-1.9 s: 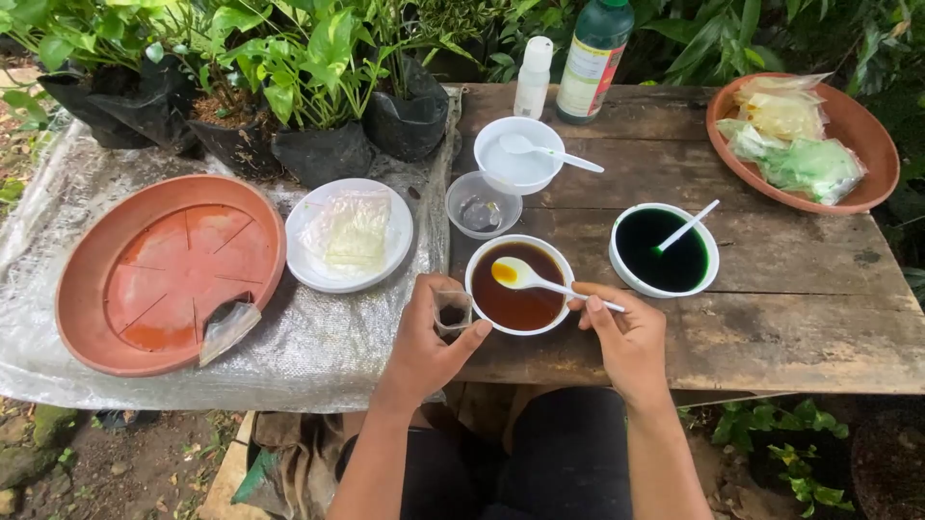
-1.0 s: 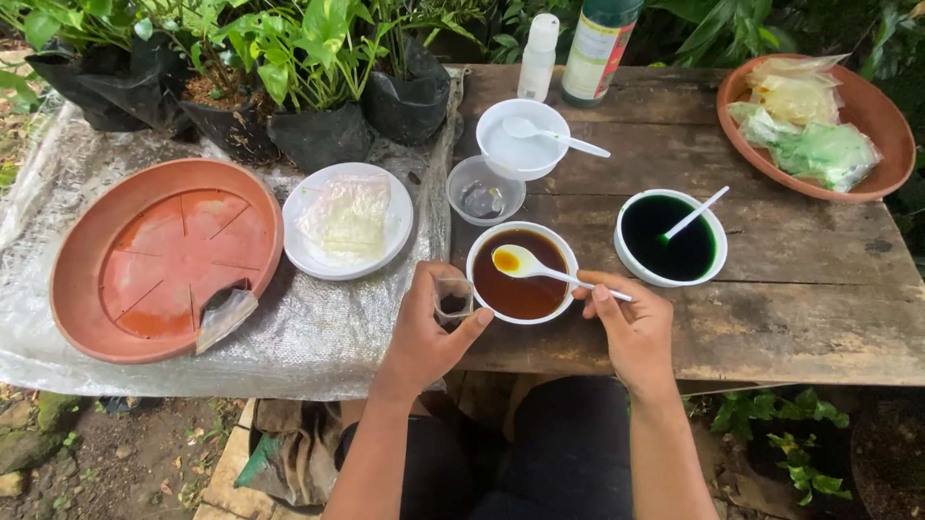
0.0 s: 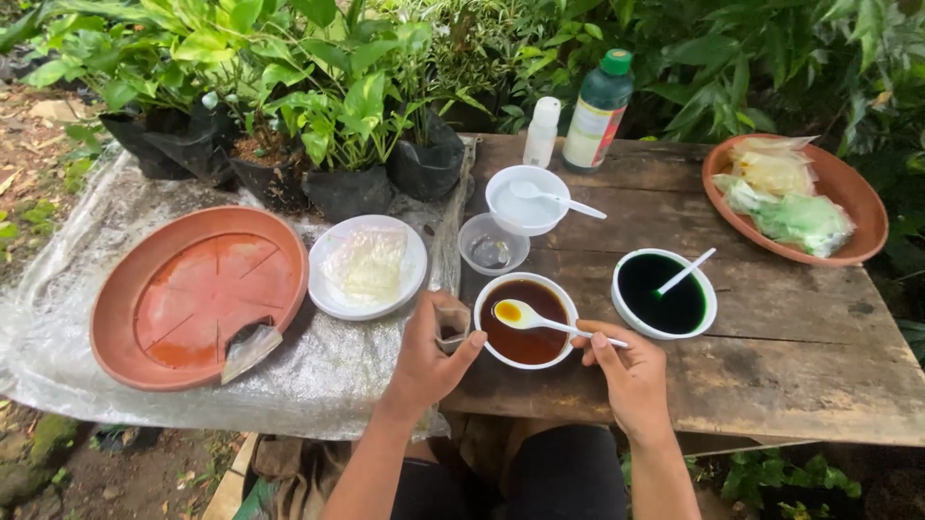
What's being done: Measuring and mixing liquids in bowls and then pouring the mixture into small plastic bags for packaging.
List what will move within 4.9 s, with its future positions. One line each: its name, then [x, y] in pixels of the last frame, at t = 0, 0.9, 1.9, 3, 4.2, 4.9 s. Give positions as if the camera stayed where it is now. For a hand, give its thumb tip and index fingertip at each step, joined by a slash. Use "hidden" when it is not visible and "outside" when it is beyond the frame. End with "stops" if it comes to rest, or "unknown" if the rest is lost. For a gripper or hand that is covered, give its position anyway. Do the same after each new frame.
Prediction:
white plastic spoon: [555, 325] [558, 325] [524, 326] [562, 326] [542, 318] [543, 320]
right hand: [594, 333]/[578, 323] [602, 329]/[581, 321] [571, 347]/[552, 331] [598, 341]/[585, 332] unknown

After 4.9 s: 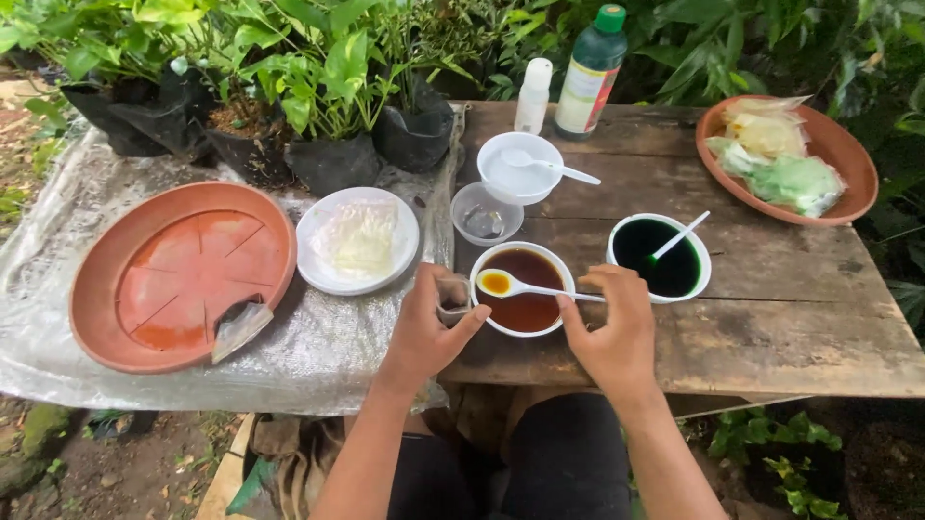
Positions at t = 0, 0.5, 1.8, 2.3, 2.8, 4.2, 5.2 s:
white plastic spoon: [538, 290] [535, 290] [539, 285] [522, 294] [503, 304] [556, 297] [554, 298]
small clear plastic bag: [452, 298] [450, 299] [456, 304] [455, 308] stops
right hand: [559, 297]/[581, 287] [554, 298]/[568, 293] [568, 294]/[562, 292] [556, 302]/[548, 298] [540, 314]/[535, 308] [592, 299]/[582, 303] [592, 302]/[582, 298]

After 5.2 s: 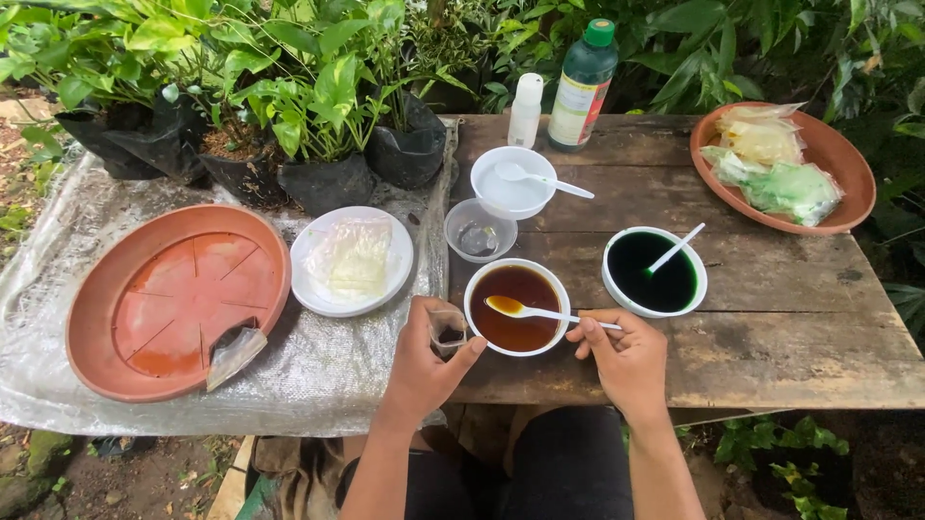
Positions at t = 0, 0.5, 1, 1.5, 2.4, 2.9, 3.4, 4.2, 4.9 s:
white plastic spoon: [549, 313] [546, 313] [549, 311] [544, 313] [545, 315] [548, 314] [550, 314] [520, 339] [555, 300]
right hand: [588, 317]/[577, 313] [584, 316]/[576, 322] [582, 316]/[573, 318] [581, 314]/[571, 315] [584, 319]/[573, 321] [586, 319]/[574, 319] [589, 323]/[579, 317] [556, 363]/[545, 350] [601, 305]/[588, 300]

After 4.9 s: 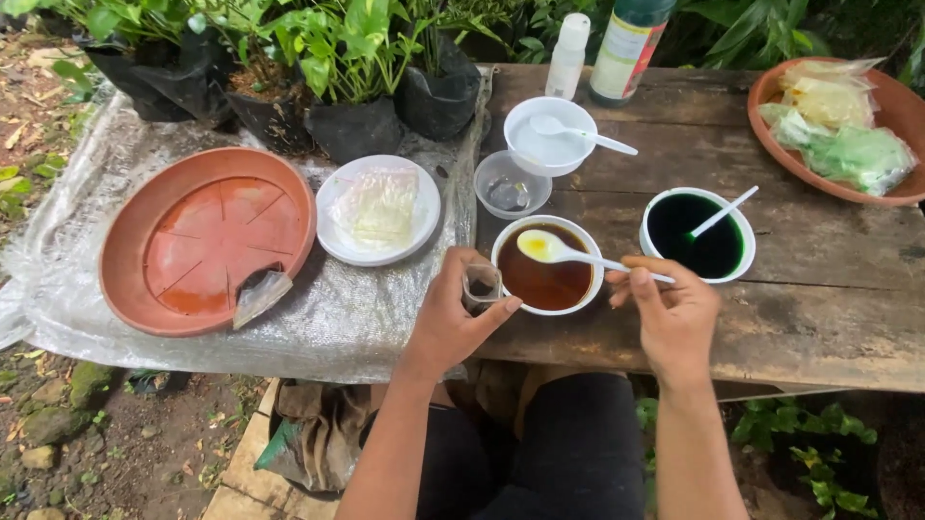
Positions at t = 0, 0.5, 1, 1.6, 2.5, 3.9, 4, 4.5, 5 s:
white plastic spoon: [590, 259] [579, 279] [580, 276] [579, 269] [547, 299] [579, 282] [578, 282] [582, 271] [570, 278]
right hand: [640, 265]/[625, 260] [624, 277]/[610, 277] [623, 278]/[610, 276] [630, 278]/[615, 272] [583, 324]/[569, 316] [625, 274]/[606, 281] [625, 275]/[605, 281] [631, 271]/[610, 272] [625, 282]/[602, 280]

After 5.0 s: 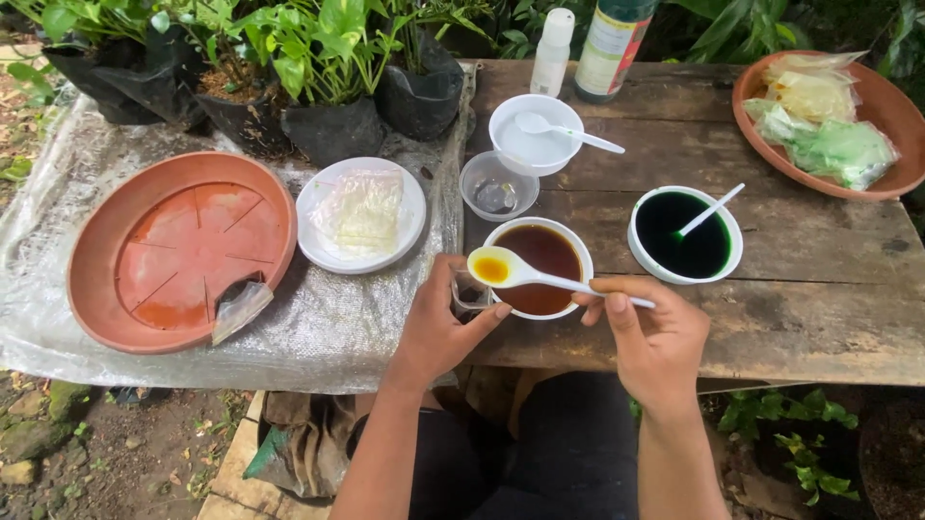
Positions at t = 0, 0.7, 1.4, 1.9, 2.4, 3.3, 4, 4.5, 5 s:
white plastic spoon: [556, 282] [531, 306] [573, 284] [568, 288] [568, 285] [540, 285] [580, 264] [572, 293] [569, 292]
right hand: [612, 285]/[589, 283] [577, 328]/[556, 321] [626, 273]/[604, 279] [615, 275]/[595, 280] [615, 276]/[595, 280] [592, 300]/[571, 300] [645, 266]/[615, 270] [622, 278]/[601, 289] [620, 277]/[599, 286]

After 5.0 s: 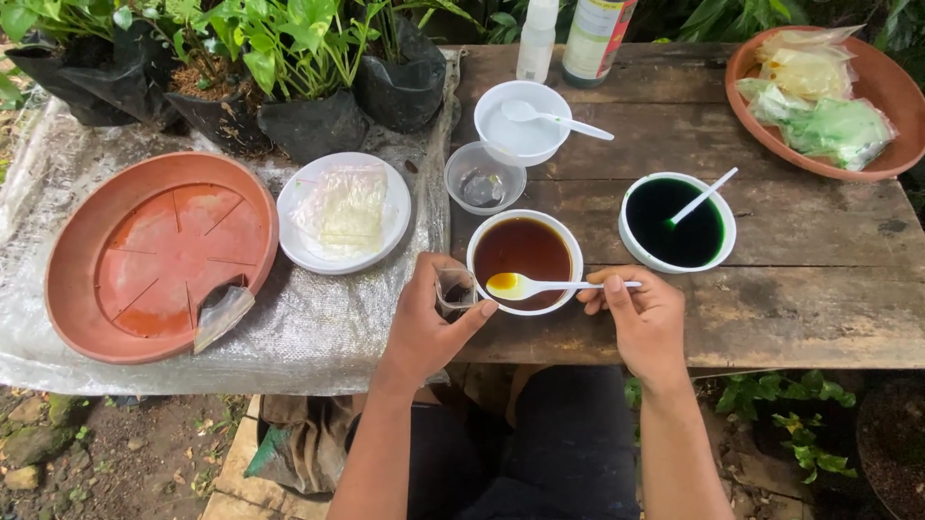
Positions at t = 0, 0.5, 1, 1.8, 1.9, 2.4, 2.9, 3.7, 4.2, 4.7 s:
white plastic spoon: [559, 286] [566, 267] [561, 272] [561, 278] [562, 278] [563, 269] [539, 285] [563, 260] [557, 280] [555, 280]
right hand: [610, 270]/[590, 280] [619, 268]/[595, 271] [616, 269]/[592, 271] [616, 270]/[591, 273] [616, 270]/[590, 274] [617, 270]/[594, 269] [595, 308]/[575, 301] [625, 270]/[597, 267] [609, 271]/[586, 277] [603, 274]/[583, 281]

